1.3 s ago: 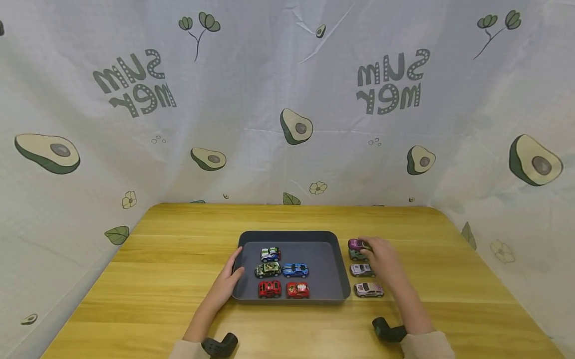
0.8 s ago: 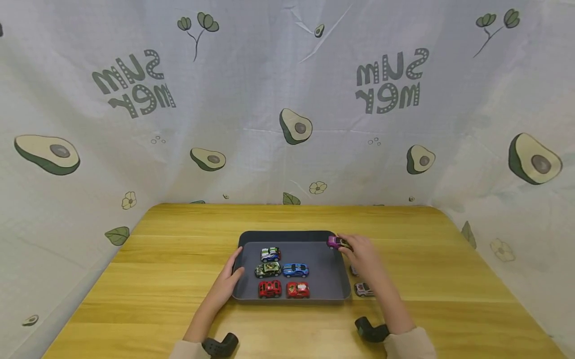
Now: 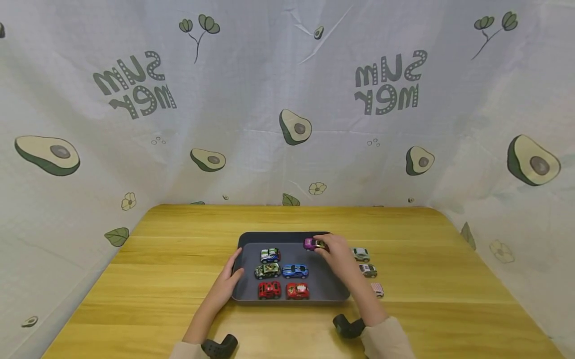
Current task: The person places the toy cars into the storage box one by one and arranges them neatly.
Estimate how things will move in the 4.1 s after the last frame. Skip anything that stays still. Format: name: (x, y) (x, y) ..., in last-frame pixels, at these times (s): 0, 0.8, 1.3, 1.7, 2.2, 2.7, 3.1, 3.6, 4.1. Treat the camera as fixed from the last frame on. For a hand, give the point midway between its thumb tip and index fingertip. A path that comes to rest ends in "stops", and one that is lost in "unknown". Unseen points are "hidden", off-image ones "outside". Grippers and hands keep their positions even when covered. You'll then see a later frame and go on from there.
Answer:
purple toy car: (315, 244) (295, 252) stops
right hand: (324, 245) (304, 253) (304, 253) (310, 251) (323, 255) (337, 260) (351, 268) (368, 278) (375, 292)

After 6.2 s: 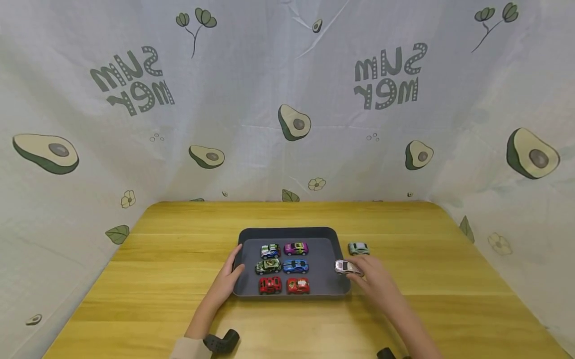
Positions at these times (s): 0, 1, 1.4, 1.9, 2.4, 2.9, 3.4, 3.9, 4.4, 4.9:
pink and white toy car: (349, 267) (327, 282) stops
right hand: (358, 271) (335, 283) (335, 286) (336, 285) (341, 277) (354, 267) (367, 262) (375, 265) (376, 264) (376, 259)

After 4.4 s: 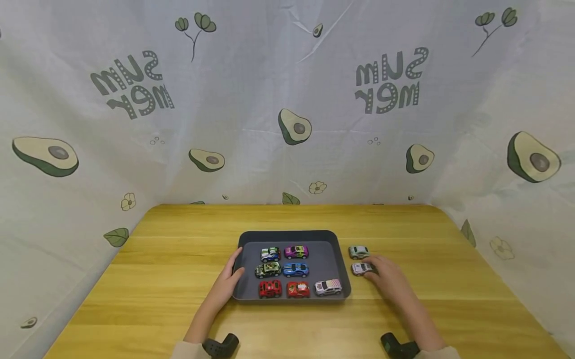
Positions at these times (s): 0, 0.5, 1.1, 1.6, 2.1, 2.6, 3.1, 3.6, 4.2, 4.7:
white toy police car: (364, 268) (365, 263) (346, 254) (328, 261) (325, 264) stops
right hand: (377, 268) (377, 263) (357, 256) (338, 263) (335, 266) (335, 269) (336, 268) (343, 255) (365, 244) (374, 247)

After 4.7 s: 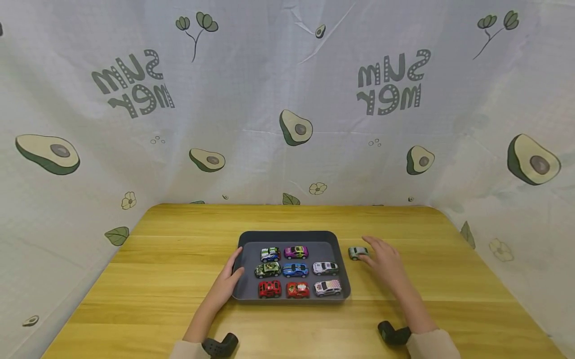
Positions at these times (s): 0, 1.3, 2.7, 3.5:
pale green toy car: (358, 253) (360, 254) (329, 246) (321, 253)
right hand: (374, 248) (373, 255) (340, 248) (329, 254)

